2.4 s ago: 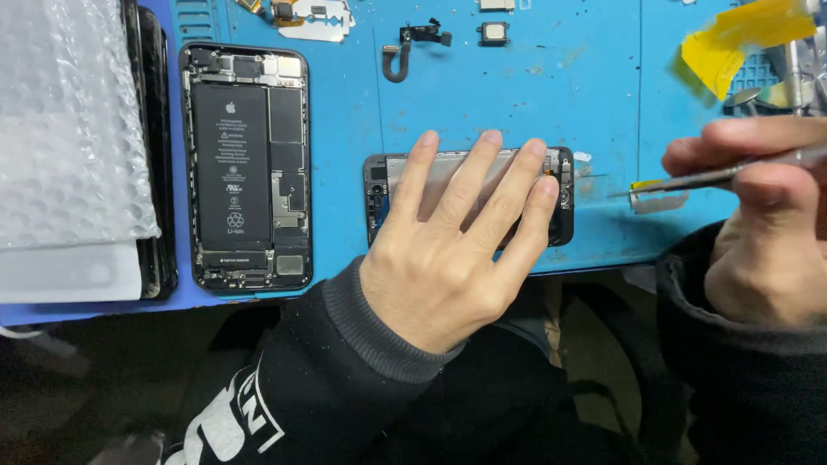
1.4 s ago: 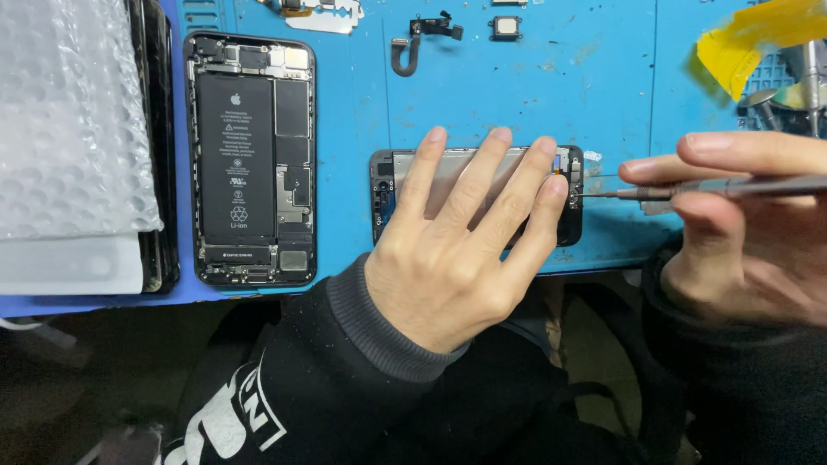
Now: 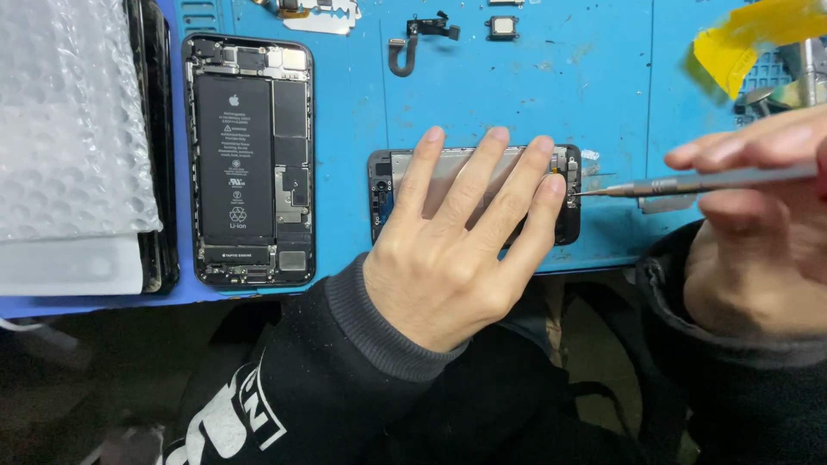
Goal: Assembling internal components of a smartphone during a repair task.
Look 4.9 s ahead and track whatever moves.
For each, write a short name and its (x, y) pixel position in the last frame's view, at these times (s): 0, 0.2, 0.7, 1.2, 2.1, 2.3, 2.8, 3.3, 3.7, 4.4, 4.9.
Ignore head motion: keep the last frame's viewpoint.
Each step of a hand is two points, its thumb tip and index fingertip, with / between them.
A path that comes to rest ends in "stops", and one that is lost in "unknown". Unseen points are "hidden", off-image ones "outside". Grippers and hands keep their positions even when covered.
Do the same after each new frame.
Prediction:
precision screwdriver with red cap: (730, 181) (726, 167) (724, 169) (729, 179) hidden hidden (770, 43) (764, 43) (770, 44) stops
right hand: (748, 215)/(785, 135) (772, 217)/(794, 136) (770, 175)/(768, 122) (758, 183)/(763, 124) unknown

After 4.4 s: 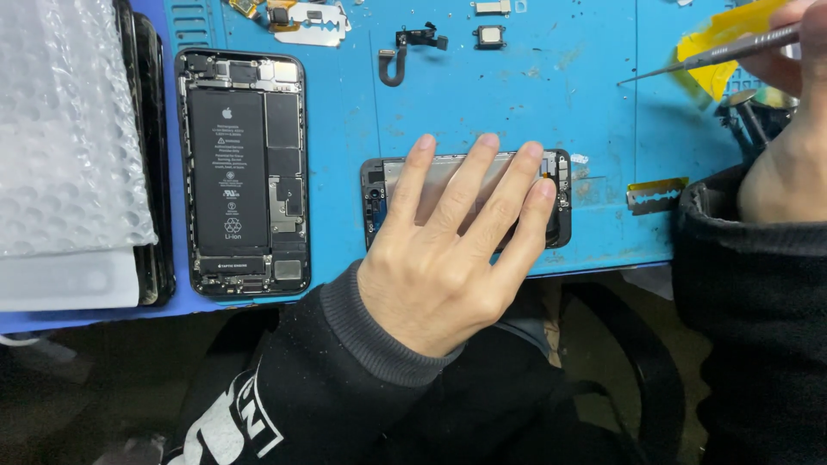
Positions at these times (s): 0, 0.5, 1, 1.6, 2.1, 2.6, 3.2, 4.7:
precision screwdriver with red cap: (752, 45) (757, 44) (766, 54) (763, 49) (758, 41) (752, 45) (752, 46) (631, 185)
right hand: (821, 89)/(772, 62) (818, 82)/(770, 59) (737, 104)/(740, 43) (722, 93)/(725, 52) (783, 88)/(744, 42) (768, 83)/(722, 47) (770, 91)/(738, 44) (582, 197)/(576, 138)

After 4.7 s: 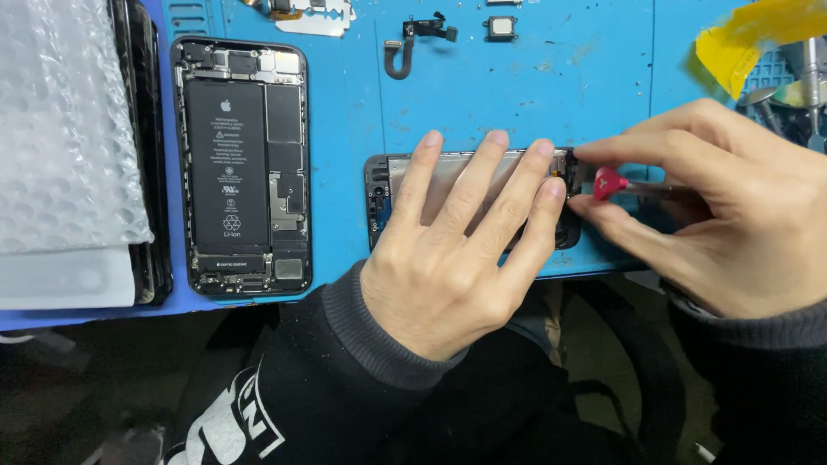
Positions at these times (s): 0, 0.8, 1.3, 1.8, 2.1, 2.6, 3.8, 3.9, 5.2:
precision screwdriver with red cap: (642, 189) (769, 199) (749, 269) (716, 254) (639, 272) (624, 273) (653, 268) (652, 273) (653, 241)
phone display assembly: (472, 201) (478, 202) (478, 207) (476, 221) (476, 222) (474, 223) (469, 220) (470, 219) (482, 172)
small narrow metal bracket: (574, 178) (633, 169) stops
left hand: (532, 237)/(540, 186) (536, 300)/(564, 188) (532, 255)/(563, 189) (529, 265)/(559, 200) (525, 259)/(552, 201) (524, 255)/(546, 197) (526, 245)/(533, 200) (530, 245)/(535, 200) (532, 222)/(575, 145)
right hand: (591, 200)/(586, 139) (690, 195)/(725, 148) (684, 237)/(700, 221) (658, 231)/(673, 215) (620, 253)/(604, 222) (605, 246)/(576, 214) (656, 242)/(614, 207) (655, 241)/(615, 208) (641, 220)/(630, 173)

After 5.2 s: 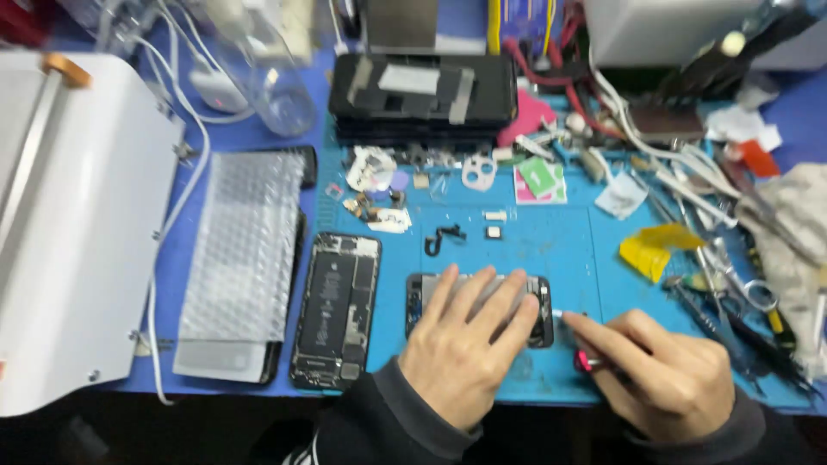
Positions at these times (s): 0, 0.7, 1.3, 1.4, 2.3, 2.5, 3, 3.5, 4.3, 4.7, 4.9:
precision screwdriver with red cap: (597, 362) (582, 339) (581, 340) (587, 342) (731, 325) (727, 337) (662, 360) stops
phone display assembly: (479, 310) (477, 289) (477, 288) (476, 289) stops
metal shield plate with white label: (408, 90) (408, 90) (408, 90) (408, 90) (408, 90) (408, 90) (408, 90) (408, 90) (359, 84) (341, 64) (259, 64)
left hand: (508, 341)/(528, 295) (501, 320)/(525, 277) (502, 320)/(525, 273) (502, 320)/(524, 276) (498, 318)/(521, 278) (498, 320)/(521, 280) (498, 313)/(516, 275) stops
right hand: (595, 350)/(573, 315) (571, 332)/(554, 289) (577, 335)/(553, 287) (583, 337)/(558, 291) (738, 336)/(732, 315) (737, 354)/(735, 313) (675, 263)/(664, 212) (466, 97)/(486, 48) (432, 107)/(441, 45) (441, 72)/(446, 49) (490, 24)/(478, 23)

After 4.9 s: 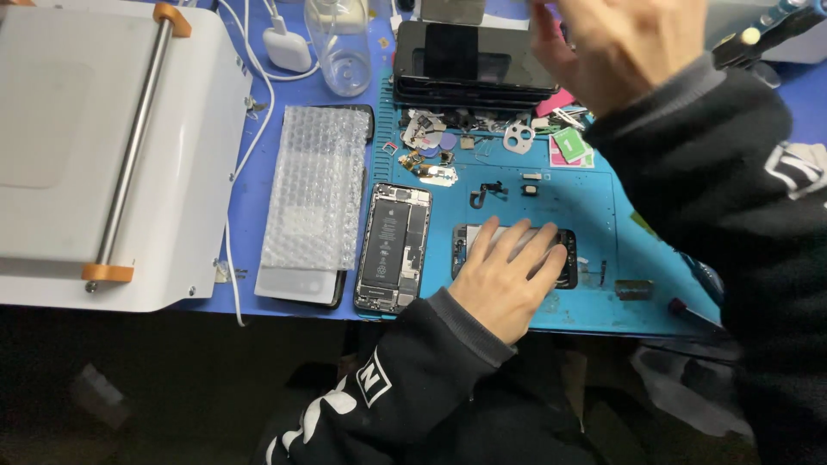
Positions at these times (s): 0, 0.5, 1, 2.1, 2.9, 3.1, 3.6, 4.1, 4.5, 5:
metal shield plate with white label: (491, 15) (775, 246) (746, 302) (728, 308) (573, 264) (559, 264) (543, 267) (536, 265) (527, 265) (518, 267)
left hand: (541, 279)/(556, 246) (546, 292)/(560, 257) (552, 301)/(568, 264) (565, 324)/(568, 263) (560, 325)/(546, 285) (565, 326)/(563, 283) (567, 344)/(551, 272) (537, 358)/(511, 277) (423, 319)/(419, 234) (495, 312)/(512, 214)
right hand: (565, 12)/(555, 10) (798, 273)/(751, 210) (703, 372)/(687, 298) (693, 363)/(684, 268) (583, 312)/(583, 225) (573, 310)/(568, 229) (564, 309)/(554, 238) (558, 310)/(553, 240) (554, 310)/(545, 245) (549, 305)/(540, 244)

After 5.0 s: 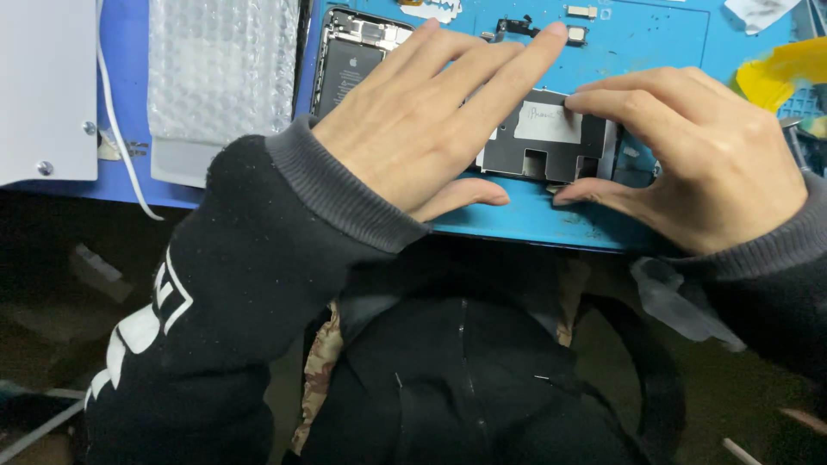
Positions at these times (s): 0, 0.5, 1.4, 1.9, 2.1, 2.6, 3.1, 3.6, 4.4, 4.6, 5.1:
metal shield plate with white label: (543, 133) (541, 134) (545, 135) (605, 135) (609, 135) (600, 135) (591, 139) (568, 139) (551, 140) (550, 143) (548, 149)
left hand: (498, 198)/(551, 31) (493, 173)/(536, 87) (487, 173)/(536, 81) (569, 234)/(641, 86) (611, 218)/(675, 68) (624, 204)/(692, 74) (627, 199)/(683, 91) (507, 186)/(584, 18) (478, 169)/outside (471, 170)/outside (415, 211)/(396, 104)
right hand: (575, 192)/(583, 97) (576, 208)/(590, 105) (656, 199)/(688, 118) (663, 219)/(673, 183) (663, 206)/(682, 167) (643, 209)/(661, 164) (635, 209)/(653, 165) (630, 212)/(644, 168) (619, 222)/(627, 172) (619, 221)/(626, 173) (624, 225)/(624, 183)

